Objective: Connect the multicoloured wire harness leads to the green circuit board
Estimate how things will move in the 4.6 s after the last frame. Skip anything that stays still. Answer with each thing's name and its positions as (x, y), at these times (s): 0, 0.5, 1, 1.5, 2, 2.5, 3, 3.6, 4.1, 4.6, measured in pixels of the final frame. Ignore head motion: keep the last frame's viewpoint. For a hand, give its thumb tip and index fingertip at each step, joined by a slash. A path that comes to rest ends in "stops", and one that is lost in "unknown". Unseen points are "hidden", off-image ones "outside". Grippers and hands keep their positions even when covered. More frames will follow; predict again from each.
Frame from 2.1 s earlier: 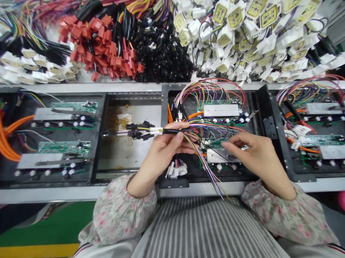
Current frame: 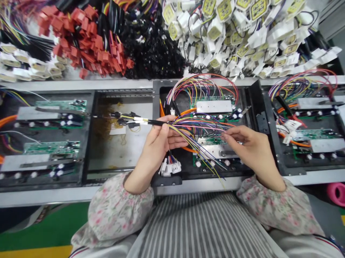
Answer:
right hand: (225, 137)/(224, 138) (221, 139)/(220, 141) (223, 135)/(220, 137) (209, 148)/(204, 145) (225, 143)/(223, 145) (217, 138)/(215, 138) (217, 140)/(213, 141) (220, 138)/(215, 138) (219, 137)/(215, 137) (209, 150)/(208, 149)

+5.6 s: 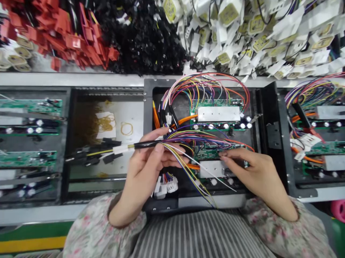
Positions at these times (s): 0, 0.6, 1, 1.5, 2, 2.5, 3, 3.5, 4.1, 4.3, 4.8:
left hand: (162, 143)/(168, 131) (167, 145)/(173, 141) (170, 149)/(171, 136) (172, 146)/(172, 135) (172, 145)/(173, 140) (170, 145)/(170, 135) (169, 142)/(171, 135) (170, 143)/(171, 136) (167, 146)/(170, 138) stops
right hand: (225, 155)/(223, 159) (223, 177)/(222, 169) (251, 160)/(251, 163) (235, 153)/(235, 154) (227, 162)/(228, 163) (254, 157)/(253, 158) (251, 155)/(250, 156) (223, 171)/(223, 174) (220, 157)/(216, 158) (218, 158)/(213, 159) (223, 163)/(222, 166)

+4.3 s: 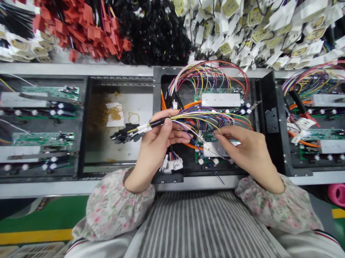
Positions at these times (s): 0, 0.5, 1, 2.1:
multicoloured wire harness with black connectors: (169, 119) (169, 120) (170, 119) (178, 126)
left hand: (175, 116)/(177, 114) (175, 118)/(178, 115) (174, 117)/(177, 115) (176, 131)/(182, 121)
right hand: (218, 136)/(214, 137) (222, 138)/(221, 140) (216, 134)/(214, 136) (246, 135)/(247, 141)

